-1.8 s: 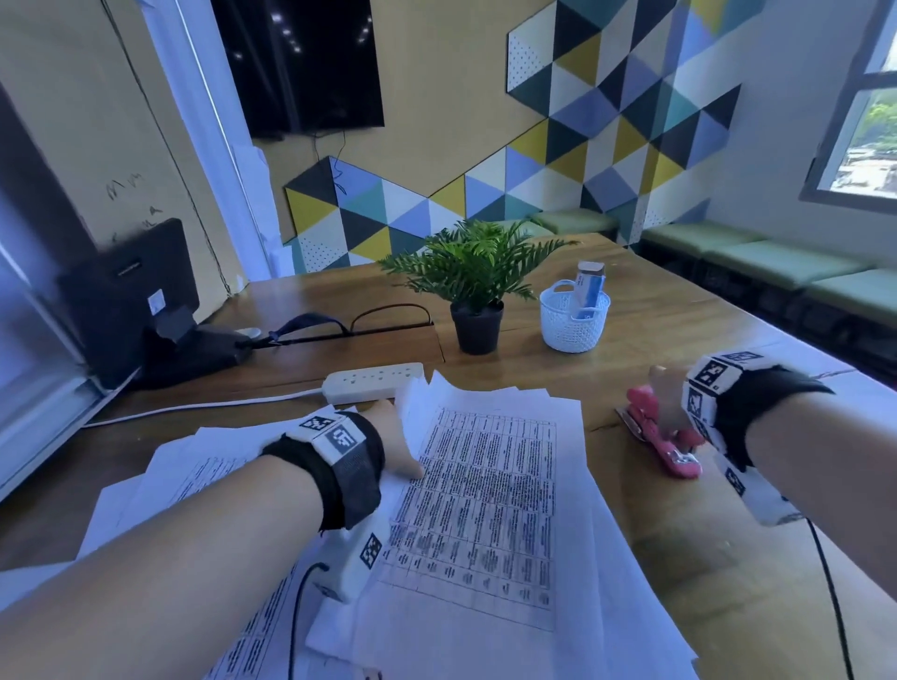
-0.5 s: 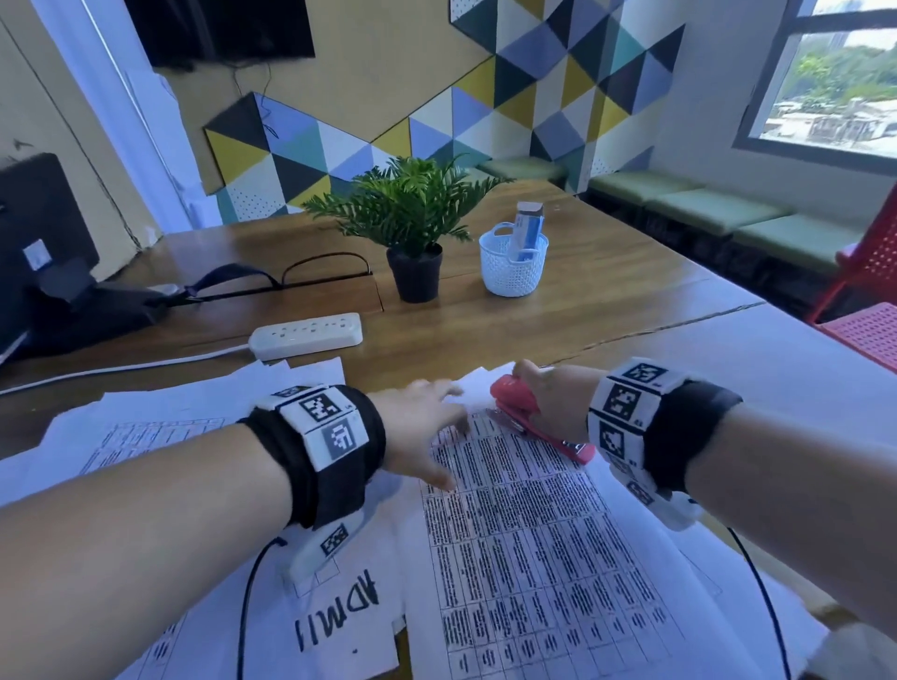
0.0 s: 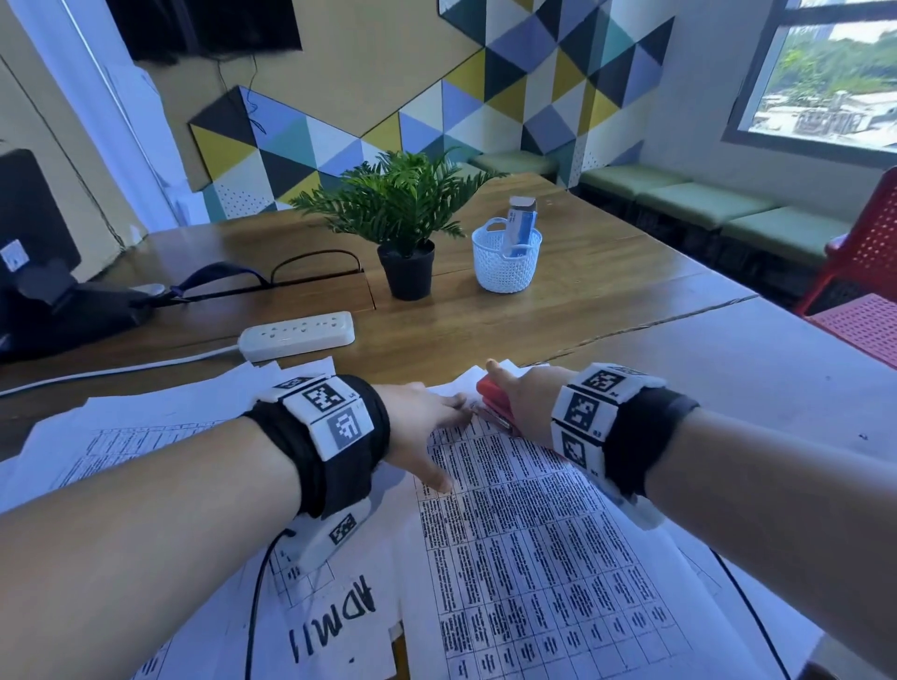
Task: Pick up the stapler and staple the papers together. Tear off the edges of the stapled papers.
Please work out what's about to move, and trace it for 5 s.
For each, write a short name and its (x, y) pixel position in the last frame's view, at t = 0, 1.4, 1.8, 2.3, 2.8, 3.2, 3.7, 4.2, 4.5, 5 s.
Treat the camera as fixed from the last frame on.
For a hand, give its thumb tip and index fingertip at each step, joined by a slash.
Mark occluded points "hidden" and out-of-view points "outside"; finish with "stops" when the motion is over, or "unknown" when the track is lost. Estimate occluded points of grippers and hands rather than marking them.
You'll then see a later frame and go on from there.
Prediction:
pink stapler: (499, 401) (527, 432) (467, 434) (450, 438) (460, 439) (461, 436) (488, 440) (621, 414) (640, 417) (640, 417)
bundle of printed papers: (533, 533) (523, 530) (527, 544) (524, 536) (527, 533) (526, 534) (524, 534) (521, 521) (505, 503) (520, 507)
left hand: (457, 484)/(473, 408) (406, 482)/(435, 423) (409, 488)/(423, 425) (403, 490)/(416, 437) (404, 489)/(411, 445) (404, 489)/(419, 436) (405, 475)/(397, 430) (386, 473)/(358, 413) (374, 435)/(363, 424) (411, 442)/(393, 354)
right hand: (524, 417)/(489, 354) (507, 419)/(490, 379) (467, 420)/(458, 388) (451, 425)/(444, 396) (435, 413)/(442, 390) (435, 413)/(436, 385) (462, 416)/(458, 390) (600, 394)/(597, 356) (565, 376)/(577, 326) (555, 329)/(545, 306)

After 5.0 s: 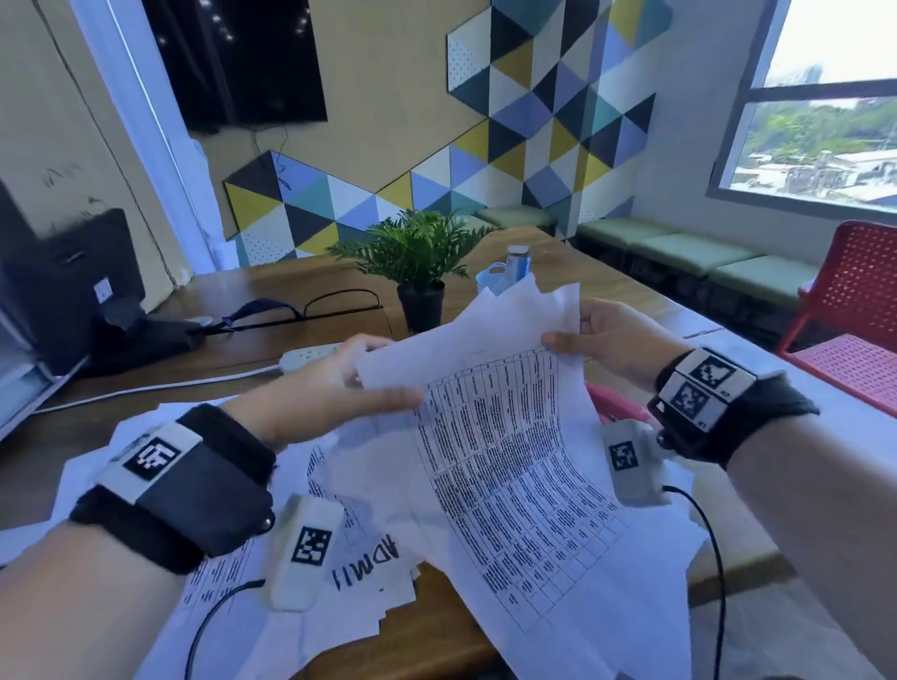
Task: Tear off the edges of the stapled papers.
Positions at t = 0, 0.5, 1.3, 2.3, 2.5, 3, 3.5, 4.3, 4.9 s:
bundle of printed papers: (512, 470) (511, 488) (502, 505) hidden hidden hidden (521, 479) (510, 480) (515, 508)
left hand: (435, 401)/(418, 355) (460, 376)/(465, 372) (473, 374)/(474, 391) unknown
right hand: (539, 341)/(532, 326) (535, 360)/(546, 363) (491, 391)/(495, 398) unknown

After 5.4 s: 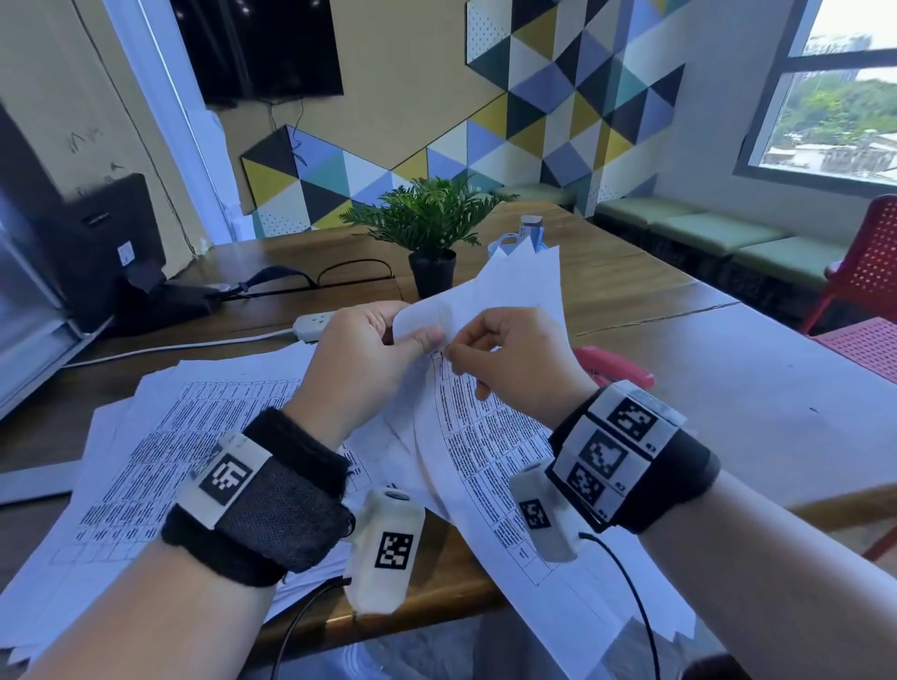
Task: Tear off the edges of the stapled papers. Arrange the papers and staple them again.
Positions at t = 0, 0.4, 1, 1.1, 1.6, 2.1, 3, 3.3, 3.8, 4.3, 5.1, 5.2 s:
bundle of printed papers: (498, 451) (492, 445) hidden hidden hidden hidden (445, 190) (428, 188) (431, 269) (432, 274) (387, 273) (390, 285)
right hand: (450, 345)/(457, 353) (465, 318)/(467, 325) unknown

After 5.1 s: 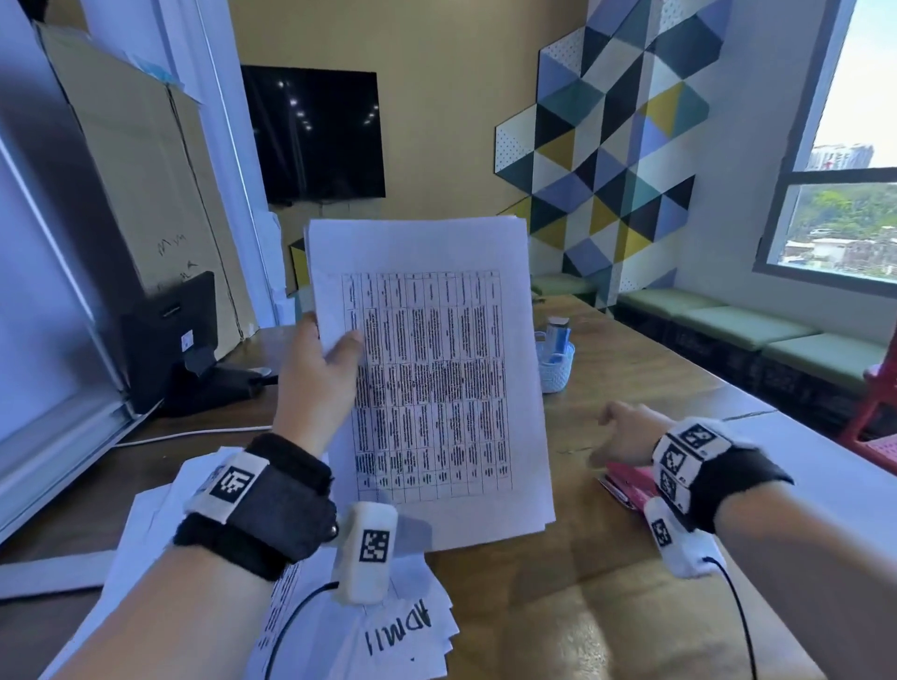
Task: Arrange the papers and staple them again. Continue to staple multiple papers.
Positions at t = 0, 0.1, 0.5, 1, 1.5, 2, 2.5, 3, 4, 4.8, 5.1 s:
pink stapler: (629, 485) (633, 495) (634, 493) (620, 346) (517, 141) (430, 175) (554, 119) (592, 419) (584, 467) (426, 479) (502, 437)
bundle of printed papers: (428, 381) (428, 390) (420, 382) (432, 392) (449, 392) (472, 419) (453, 396) (460, 395) (556, 464) stops
bundle of printed papers: (168, 526) (168, 526) (168, 526) (168, 526) (168, 526) (168, 526) (168, 526) (168, 526) hidden (262, 486) (357, 475)
left hand: (356, 325)/(354, 315) (362, 340)/(357, 324) (352, 339)/(345, 308) (364, 341)/(362, 320) (386, 329)/(390, 312) (404, 333)/(403, 326) (378, 323)/(379, 299) (379, 319)/(381, 308) unknown
right hand: (586, 462)/(603, 421) (602, 472)/(617, 437) (605, 455)/(626, 475) (602, 318)/(597, 317) (488, 77)/(517, 83) (409, 92)/(418, 133) (570, 22)/(534, 64) (571, 366)/(553, 401) (538, 422)/(562, 475) (401, 413)/(392, 448) (474, 380)/(460, 425)

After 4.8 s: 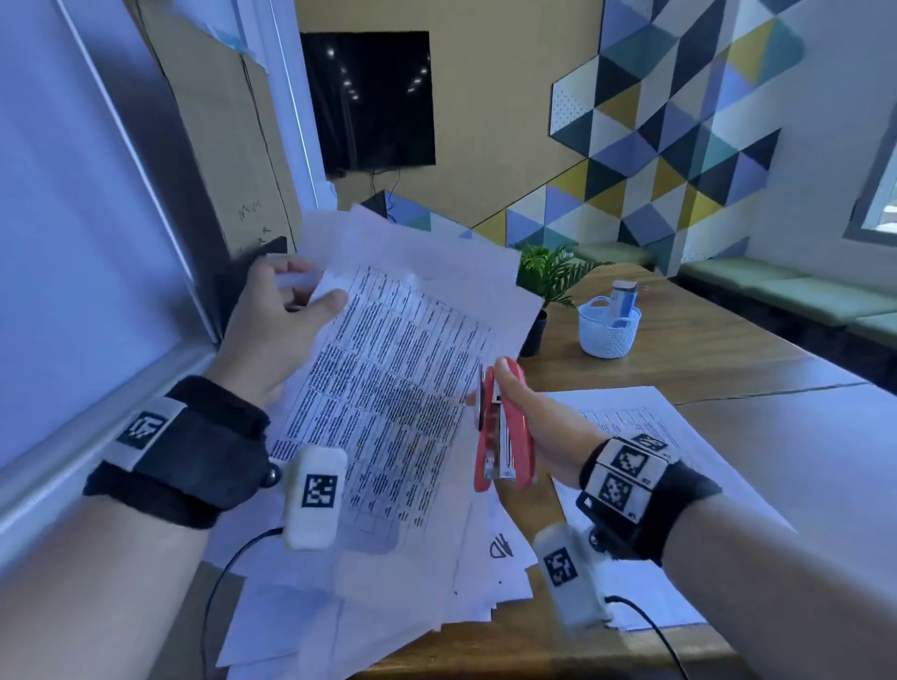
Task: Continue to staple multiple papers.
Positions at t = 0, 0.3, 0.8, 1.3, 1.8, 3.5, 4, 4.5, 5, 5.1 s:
pink stapler: (502, 425) (579, 389) (610, 452) (561, 477) (548, 470) (554, 465) (527, 486) (544, 484) (500, 484) (499, 483)
bundle of printed papers: (392, 400) (470, 397) (587, 559) (573, 547) (571, 544) (566, 535) (553, 547) (554, 544) (549, 542) (548, 540)
left hand: (342, 286)/(312, 263) (400, 286)/(361, 250) (477, 474)/(457, 431) (500, 502)/(514, 457) (501, 501)/(510, 456) (463, 502)/(482, 467) (452, 497)/(460, 473) (443, 502)/(444, 488) (437, 495)/(453, 497) (435, 497)/(454, 500)
right hand: (489, 357)/(468, 396) (556, 331)/(536, 376) (560, 405)/(598, 457) (542, 451)/(562, 457) (528, 452)/(536, 431) (539, 456)/(544, 434) (506, 465)/(516, 454) (518, 476)/(527, 456) (481, 481)/(480, 448) (479, 476)/(479, 447)

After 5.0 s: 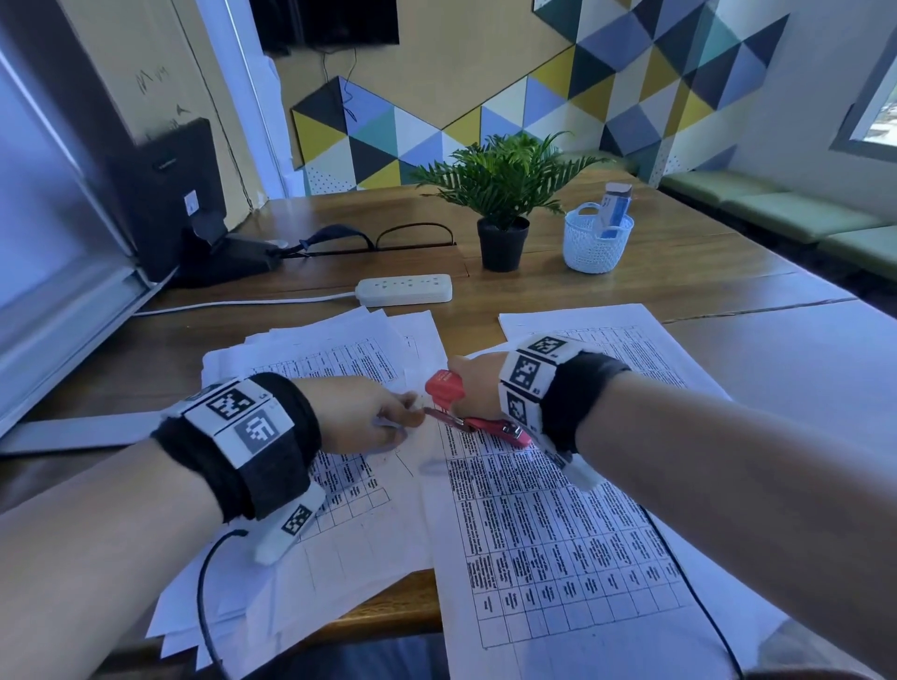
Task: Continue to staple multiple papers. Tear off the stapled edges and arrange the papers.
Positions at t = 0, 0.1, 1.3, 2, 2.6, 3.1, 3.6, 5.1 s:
pink stapler: (475, 412) (474, 411) (497, 409) (648, 389) (674, 371) hidden hidden hidden
bundle of printed papers: (544, 498) (544, 497) (540, 496) (527, 484) (543, 465) (557, 462) (573, 452) hidden
left hand: (405, 429)/(424, 429) (403, 431)/(424, 432) (410, 418)/(421, 425) (426, 417)/(413, 361) (466, 324)/(455, 287) (495, 318)/(487, 329) (542, 306)/(538, 306) unknown
right hand: (454, 410)/(453, 374) (452, 405)/(452, 373) (467, 397)/(488, 378) (603, 346)/(626, 320) (554, 294)/(562, 265) (600, 256)/(614, 244) (544, 309)/(546, 335) unknown

